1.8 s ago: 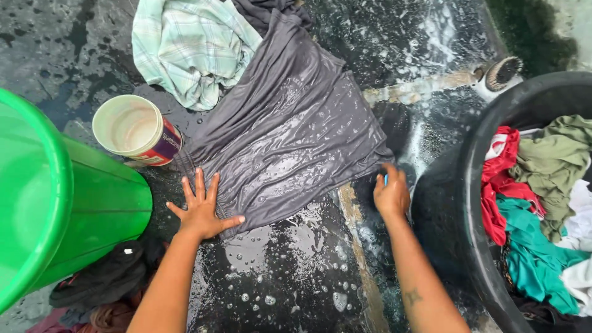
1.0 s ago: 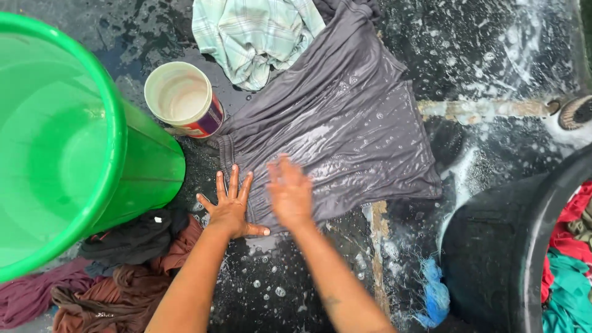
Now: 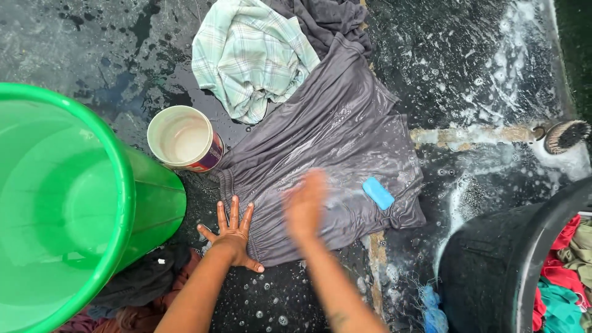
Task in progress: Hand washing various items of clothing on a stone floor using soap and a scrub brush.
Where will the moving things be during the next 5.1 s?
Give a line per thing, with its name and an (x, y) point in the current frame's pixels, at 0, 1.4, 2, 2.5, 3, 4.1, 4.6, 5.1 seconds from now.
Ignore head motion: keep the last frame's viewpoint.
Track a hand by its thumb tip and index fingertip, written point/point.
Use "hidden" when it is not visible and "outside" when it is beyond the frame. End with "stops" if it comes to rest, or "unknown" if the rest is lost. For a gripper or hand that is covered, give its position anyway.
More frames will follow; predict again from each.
grey shorts: (328, 162) (322, 176) (329, 171) (331, 168) (329, 166) (314, 171) (316, 168) (323, 167)
blue soap bar: (377, 192) hidden (286, 226) (255, 209) hidden (334, 175) stops
right hand: (306, 191)/(326, 174) (409, 202)/(407, 186) (293, 215)/(299, 190) (267, 203)/(269, 179) (261, 192)/(268, 169) (365, 210)/(395, 198) (404, 174)/(425, 162) (426, 176)/(435, 174)

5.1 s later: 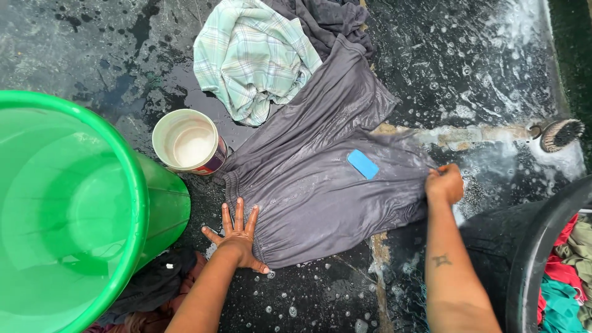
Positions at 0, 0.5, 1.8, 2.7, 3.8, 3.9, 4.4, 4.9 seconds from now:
grey shorts: (324, 162) hidden (316, 163) (315, 164) (332, 201) (334, 211) (324, 219) (325, 212)
blue soap bar: (363, 164) (356, 155) (360, 165) (359, 164) (437, 239) (436, 242) (428, 204) (404, 182)
right hand: (424, 169)/(433, 167) (353, 168)/(348, 147) (283, 227)/(298, 197) (362, 163)/(382, 145) (411, 236)/(420, 220) (420, 242)/(427, 224) (440, 187)/(435, 182) (288, 181)/(288, 155)

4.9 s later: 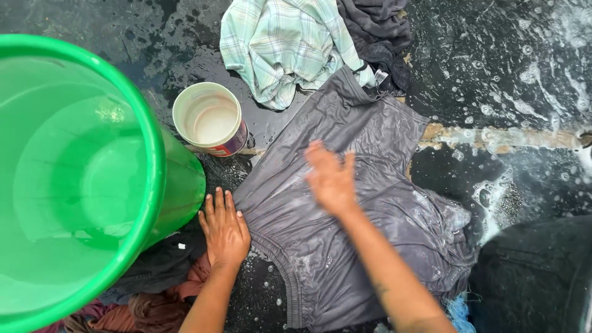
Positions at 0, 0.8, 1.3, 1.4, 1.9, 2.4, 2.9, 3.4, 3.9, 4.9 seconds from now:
grey shorts: (347, 208) (341, 197) (341, 198) (347, 196) (337, 198) (340, 200) (337, 203) (347, 197) (353, 195) (349, 192)
blue soap bar: (433, 183) (394, 142) (365, 151) (309, 149) (378, 122) (367, 123) (367, 123) (367, 123) (367, 123) (268, 209)
right hand: (310, 174)/(313, 147) (375, 142)/(398, 120) (362, 129)/(365, 135) (294, 153)/(303, 147) (334, 116)/(352, 100) (314, 106)/(323, 80) (322, 152)/(329, 123) (246, 215)/(251, 178) (256, 198)/(266, 161) (267, 222)/(259, 202)

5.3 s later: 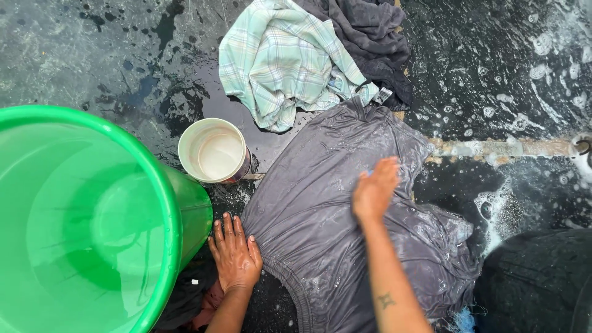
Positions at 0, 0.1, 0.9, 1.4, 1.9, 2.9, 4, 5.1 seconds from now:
grey shorts: (350, 213) (357, 215) (361, 215) (356, 218) (356, 220) (349, 244) (354, 210) (349, 203)
blue soap bar: (276, 229) (275, 226) (267, 204) (248, 218) (309, 266) outside stops
blue mesh scrubber: (463, 320) (463, 320) (463, 320) (463, 320) (463, 320) (463, 320) (463, 320) (416, 247)
left hand: (251, 238)/(235, 218) (251, 239)/(235, 218) (252, 242)/(236, 220) (250, 243)/(234, 222) (250, 243)/(235, 221) (279, 255)/(273, 230) (307, 233)/(312, 205) (264, 259)/(261, 246)
right hand: (354, 177)/(372, 159) (299, 207)/(312, 181) (264, 211)/(261, 178) (249, 230)/(245, 210) (272, 217)/(273, 199) (421, 303)/(438, 281) (367, 308)/(381, 291) (399, 257)/(398, 256)

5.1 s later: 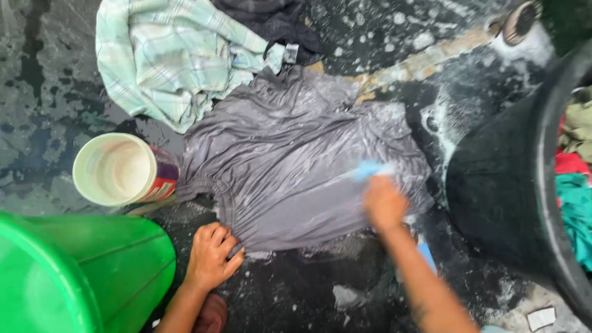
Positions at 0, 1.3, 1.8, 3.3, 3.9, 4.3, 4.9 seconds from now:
grey shorts: (296, 162) (285, 164) (292, 167) (303, 166) (301, 166) (300, 165) (289, 173)
blue mesh scrubber: (372, 171) (404, 135) (393, 104) (225, 192) (238, 167) (236, 164) (338, 110)
left hand: (243, 253)/(235, 243) (239, 231)/(227, 223) (231, 231)/(223, 232) (224, 231)/(219, 230) (219, 235)/(215, 237) (222, 236)/(217, 237) (225, 241)/(220, 244)
right hand: (368, 186)/(368, 186) (381, 150)/(382, 150) (378, 114)/(379, 114) (249, 197)/(244, 191) (272, 171)/(266, 162) (240, 195)/(238, 190) (344, 131)/(343, 118)

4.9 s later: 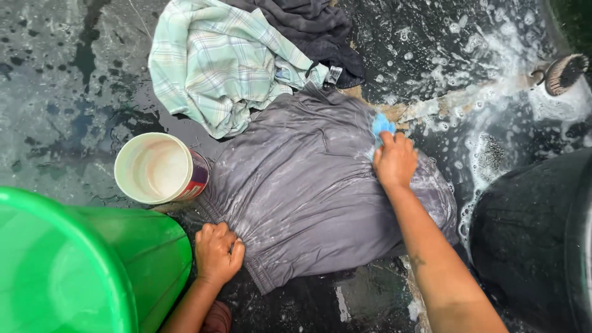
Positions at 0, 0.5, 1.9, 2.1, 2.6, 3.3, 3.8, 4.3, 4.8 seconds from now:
grey shorts: (319, 185) (334, 209) (343, 191) (342, 188) (343, 186) (337, 199) (364, 210) outside outside
blue mesh scrubber: (383, 129) (435, 180) (313, 146) (247, 173) (219, 191) (275, 220) (467, 277) outside outside
left hand: (242, 242)/(237, 244) (253, 248)/(243, 235) (238, 233)/(231, 233) (236, 234)/(229, 232) (234, 237)/(226, 236) (231, 238)/(219, 219) (290, 286)/(275, 249) outside outside
right hand: (382, 149)/(383, 136) (421, 187)/(428, 176) (306, 176)/(307, 167) (282, 182)/(276, 173) (243, 203)/(235, 198) (296, 231)/(290, 222) (445, 286)/(449, 264) outside outside

